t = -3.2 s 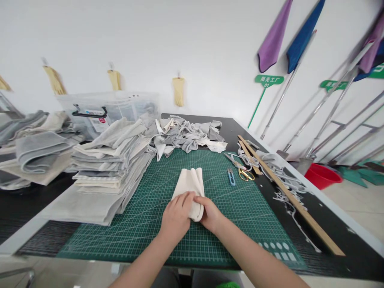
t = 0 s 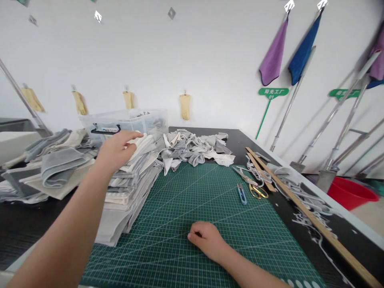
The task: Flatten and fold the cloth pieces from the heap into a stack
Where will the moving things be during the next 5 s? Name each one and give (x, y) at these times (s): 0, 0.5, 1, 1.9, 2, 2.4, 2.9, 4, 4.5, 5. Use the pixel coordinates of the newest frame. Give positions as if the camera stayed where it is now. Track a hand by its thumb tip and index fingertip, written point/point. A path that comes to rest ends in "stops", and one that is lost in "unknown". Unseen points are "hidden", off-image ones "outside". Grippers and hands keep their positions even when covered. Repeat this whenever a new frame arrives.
bunch of crumpled grey and white cloths: (186, 148) (186, 148) (186, 148) (186, 148) (186, 148) (186, 148) (186, 148) (187, 150) (182, 149) (177, 149)
left hand: (133, 144)/(142, 137) (181, 171)/(186, 170) (184, 172)/(188, 172) (185, 158)/(185, 150) (186, 158)/(186, 151) (186, 160)/(186, 150) (188, 157)/(188, 147) (178, 152)/(177, 147) unknown
right hand: (189, 234)/(192, 242) (193, 190)/(194, 197) (195, 184)/(195, 191) (195, 183)/(194, 189) stops

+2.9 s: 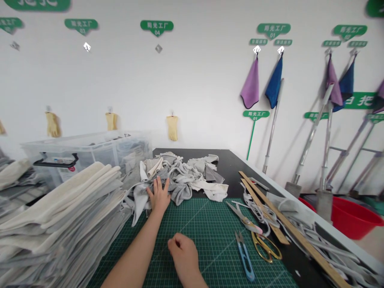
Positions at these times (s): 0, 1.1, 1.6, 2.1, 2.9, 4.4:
bunch of crumpled grey and white cloths: (168, 177) (169, 180) (163, 180) (156, 180) (173, 191) (177, 190)
left hand: (168, 193)/(168, 179) (156, 186)/(156, 178) unknown

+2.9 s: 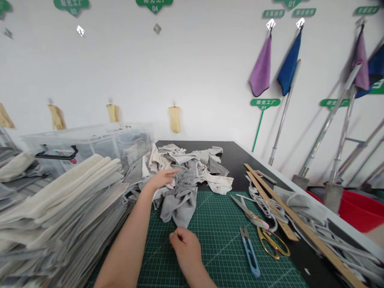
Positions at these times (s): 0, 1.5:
left hand: (169, 179)/(175, 170) (185, 177)/(189, 169)

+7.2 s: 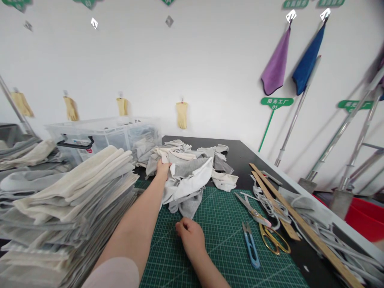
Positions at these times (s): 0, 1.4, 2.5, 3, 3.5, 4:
right hand: (180, 222)/(179, 233) (184, 221)/(178, 221) (180, 221)/(179, 232) stops

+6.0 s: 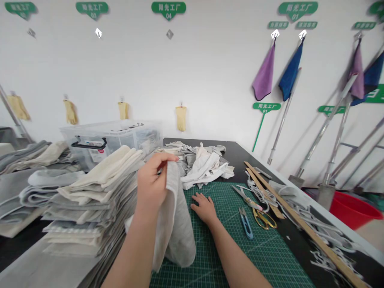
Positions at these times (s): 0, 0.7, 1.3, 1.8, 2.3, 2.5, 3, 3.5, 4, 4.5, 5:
white cloth with grey backing: (174, 216) (207, 239) (204, 262) (199, 268) outside outside outside (191, 279) (191, 274) (189, 281) (189, 287)
right hand: (192, 204)/(191, 197) (223, 199)/(213, 191) (277, 194)/(279, 206) (257, 214)/(248, 211) unknown

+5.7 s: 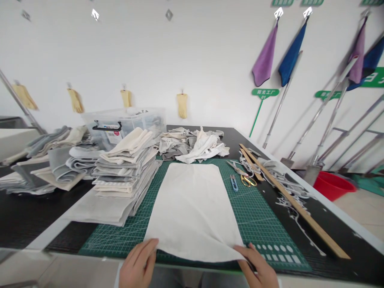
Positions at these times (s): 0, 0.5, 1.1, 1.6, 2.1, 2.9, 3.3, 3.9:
white cloth with grey backing: (194, 208) (195, 208) (196, 224) (196, 230) (196, 238) (194, 231) stops
left hand: (152, 252)/(157, 242) (147, 245)/(149, 237) (137, 272)/(135, 277) unknown
right hand: (239, 261)/(234, 250) (249, 259)/(245, 250) outside unknown

